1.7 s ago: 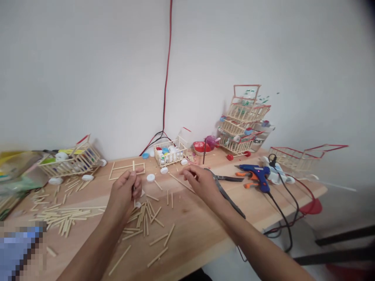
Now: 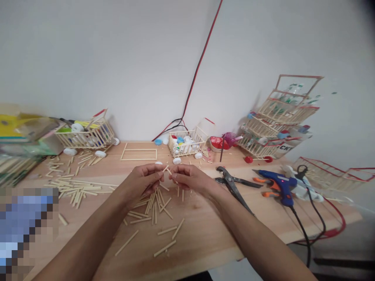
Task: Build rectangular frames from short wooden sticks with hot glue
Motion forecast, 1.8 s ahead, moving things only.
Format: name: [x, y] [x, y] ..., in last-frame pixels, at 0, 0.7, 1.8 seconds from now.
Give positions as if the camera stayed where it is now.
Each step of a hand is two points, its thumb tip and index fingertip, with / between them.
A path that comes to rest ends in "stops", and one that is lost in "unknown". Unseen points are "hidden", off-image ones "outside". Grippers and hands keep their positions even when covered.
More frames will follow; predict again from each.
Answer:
short wooden stick: [165, 170] [140, 173] hidden
short wooden stick: [171, 173] [162, 186] hidden
crumpled white tissue: [140, 188] [140, 188] [137, 178]
left hand: [167, 174]/[168, 171] [140, 182]/[140, 182] [136, 164]/[134, 174]
right hand: [170, 176]/[173, 181] [163, 185]/[162, 184] [148, 199]/[148, 198]

